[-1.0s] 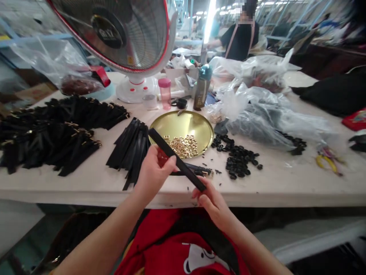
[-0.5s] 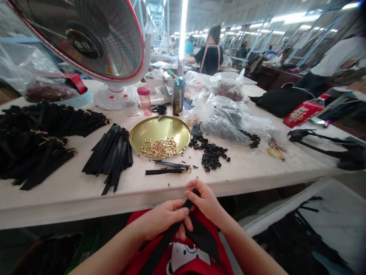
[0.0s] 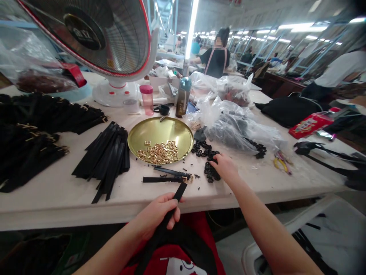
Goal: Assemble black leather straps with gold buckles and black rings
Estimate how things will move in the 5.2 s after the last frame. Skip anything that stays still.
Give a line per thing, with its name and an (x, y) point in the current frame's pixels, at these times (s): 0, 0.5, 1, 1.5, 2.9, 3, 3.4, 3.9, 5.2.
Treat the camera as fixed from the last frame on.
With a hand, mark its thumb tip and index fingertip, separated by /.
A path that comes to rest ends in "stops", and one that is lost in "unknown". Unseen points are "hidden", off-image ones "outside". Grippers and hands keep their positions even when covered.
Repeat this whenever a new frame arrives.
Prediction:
black leather strap: (162, 228) (163, 213) (171, 194) (166, 201) (147, 173) (151, 178) (153, 186) (160, 194) (166, 203)
small black ring: hidden (194, 168) (179, 184) (176, 191) hidden hidden hidden hidden hidden
gold buckle: hidden hidden hidden hidden (156, 174) (158, 180) (160, 192) (167, 184) (165, 202)
left hand: (179, 201)/(184, 201) (173, 192)/(181, 189) (170, 199)/(175, 206) (164, 205)/(168, 201) (152, 180)/(153, 179) (155, 184)/(158, 184) (156, 194)/(159, 194) (155, 199)/(160, 203) (166, 206)/(163, 211)
right hand: (214, 161)/(215, 160) (194, 166)/(193, 163) (181, 185)/(183, 186) (171, 199)/(171, 196) (158, 174)/(155, 173) (157, 185)/(153, 178) (156, 201)/(158, 184) (169, 185)/(170, 178) (170, 206)/(169, 213)

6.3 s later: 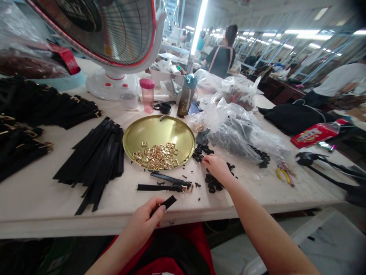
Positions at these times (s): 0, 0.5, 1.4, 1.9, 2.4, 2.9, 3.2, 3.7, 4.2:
black leather strap: (166, 204) (165, 221) (166, 221) (166, 213) (167, 217) (168, 233) (168, 227) (170, 220) (173, 238)
small black ring: hidden hidden hidden (209, 168) (179, 212) (178, 224) (175, 222) (175, 217) (172, 238)
left hand: (165, 207)/(167, 210) (165, 225)/(167, 225) (165, 225)/(167, 225) (165, 217)/(168, 219) (165, 224)/(167, 226) (167, 240)/(169, 241) (168, 233)/(170, 240) (167, 227)/(172, 220) (166, 238)/(164, 235)
right hand: (204, 160)/(203, 161) (208, 170)/(207, 172) (207, 173)/(208, 173) (208, 167)/(209, 167) (181, 216)/(184, 210) (180, 229)/(182, 223) (177, 222)/(179, 218) (176, 219)/(175, 217) (176, 230)/(172, 230)

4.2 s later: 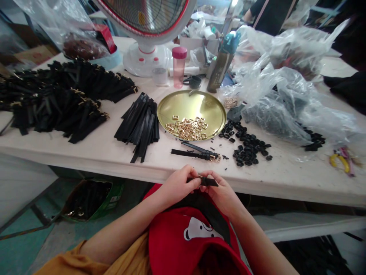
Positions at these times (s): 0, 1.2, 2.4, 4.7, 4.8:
black leather strap: (205, 182) (197, 187) (201, 192) hidden hidden
small black ring: (204, 182) (199, 186) (203, 192) hidden hidden
left hand: (199, 180)/(196, 180) (198, 189)/(196, 187) (201, 197)/(195, 206) (121, 118)/(119, 118) (131, 121)/(126, 120)
right hand: (207, 177)/(204, 177) (203, 179)/(203, 182) (208, 190)/(204, 188) (211, 156)/(212, 153) (213, 156)/(213, 153)

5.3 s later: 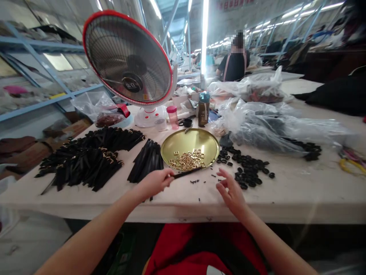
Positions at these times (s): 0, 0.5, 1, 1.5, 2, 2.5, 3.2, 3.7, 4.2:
black leather strap: (180, 174) (196, 189) (194, 205) (193, 196) (199, 200) (201, 204) (201, 207) (189, 180) (182, 177)
small black ring: hidden hidden hidden (212, 180) (212, 193) (206, 199) (206, 205) hidden hidden
left hand: (172, 179)/(173, 179) (198, 182)/(196, 186) (201, 185)/(206, 188) (198, 192)/(203, 196) (198, 203)/(199, 211) (198, 207)/(198, 219) (201, 212)/(206, 218) (186, 184)/(188, 190) (183, 179)/(184, 183)
right hand: (217, 184)/(217, 171) (210, 212)/(215, 223) (227, 162)/(229, 162) (212, 177)/(215, 182) (213, 192)/(213, 189) (207, 199)/(208, 196) (206, 201)/(207, 201) (203, 163)/(204, 164) (198, 165)/(198, 165)

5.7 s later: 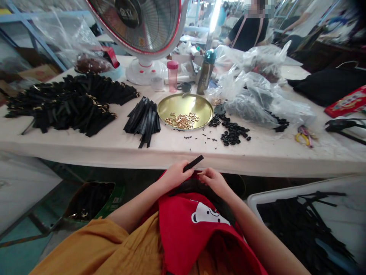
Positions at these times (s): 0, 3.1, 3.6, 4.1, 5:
black leather strap: (192, 163) hidden hidden (226, 140) (222, 152)
gold buckle: (200, 174) hidden hidden (223, 142) (218, 153)

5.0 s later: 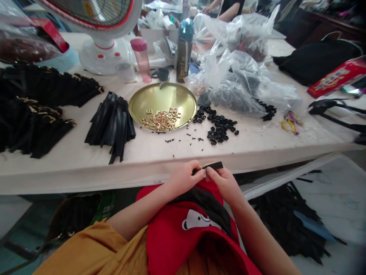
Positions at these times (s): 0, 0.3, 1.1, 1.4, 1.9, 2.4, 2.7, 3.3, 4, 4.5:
black leather strap: (208, 167) (208, 171) (200, 166) (200, 166) (201, 171) (200, 174) (191, 164) (184, 150) (187, 154) (174, 145)
gold buckle: (204, 168) (205, 176) (197, 172) (197, 171) (198, 176) (194, 177) (189, 167) (182, 152) (183, 154) hidden
left hand: (204, 171)/(200, 176) (204, 175)/(199, 182) (195, 170)/(193, 177) (193, 170)/(192, 177) (196, 176)/(194, 183) (194, 179)/(192, 185) (188, 170)/(184, 176) (181, 152)/(179, 159) (182, 156)/(183, 161) (172, 149)/(177, 151)
right hand: (207, 169)/(206, 173) (211, 170)/(209, 179) (203, 164)/(202, 171) (202, 166)/(200, 172) (202, 174)/(200, 175) (198, 176)/(198, 178) (192, 165)/(193, 166) (184, 157)/(186, 155) (187, 156)/(188, 154) (183, 145)/(184, 146)

